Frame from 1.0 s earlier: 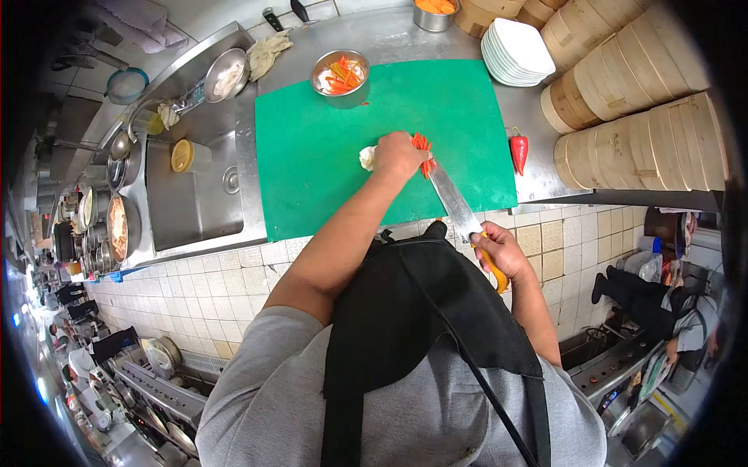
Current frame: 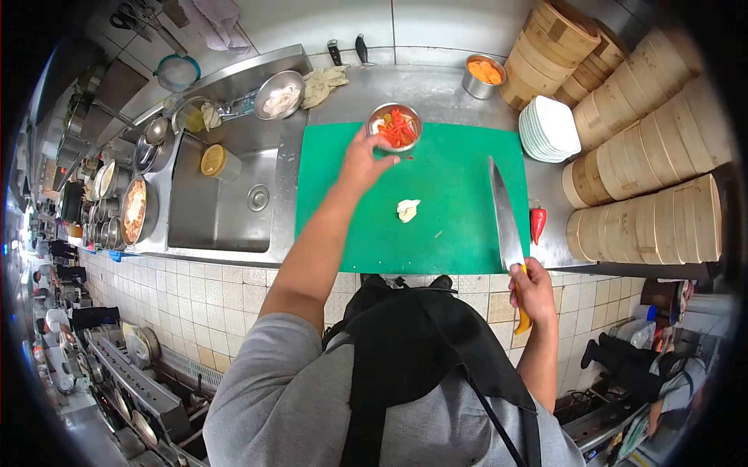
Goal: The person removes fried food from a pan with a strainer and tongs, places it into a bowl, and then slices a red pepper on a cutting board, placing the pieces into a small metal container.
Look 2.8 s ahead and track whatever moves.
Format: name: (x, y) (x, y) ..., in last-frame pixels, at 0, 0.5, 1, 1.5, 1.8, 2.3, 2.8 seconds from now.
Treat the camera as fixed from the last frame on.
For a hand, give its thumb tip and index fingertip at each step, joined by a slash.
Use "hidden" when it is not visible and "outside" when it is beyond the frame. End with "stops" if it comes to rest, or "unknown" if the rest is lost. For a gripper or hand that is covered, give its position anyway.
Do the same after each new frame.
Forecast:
chef's knife with yellow handle: (510, 239) (513, 239) (496, 216) (487, 208) (487, 208) (487, 208) (483, 203)
small metal container of sliced vegetables: (394, 128) (410, 156) (415, 150) (427, 161) (417, 146) stops
whole red pepper: (538, 223) (538, 223) (538, 223) (537, 220) (542, 215) (447, 224) (380, 228)
bunch of red pepper strips: (400, 127) (414, 159) (420, 154) (431, 163) (421, 148) stops
left hand: (393, 155)/(386, 142) (408, 186)/(400, 178) (415, 179)/(407, 170) (420, 190)/(416, 183) (413, 168)/(397, 147) (444, 224)/(440, 212) (383, 234)/(375, 214)
right hand: (513, 266)/(513, 272) (514, 266)/(516, 268) (502, 254)/(509, 239) (536, 230)/(546, 210) (538, 222)/(543, 213) (470, 247)/(475, 233) (493, 243)/(497, 221)

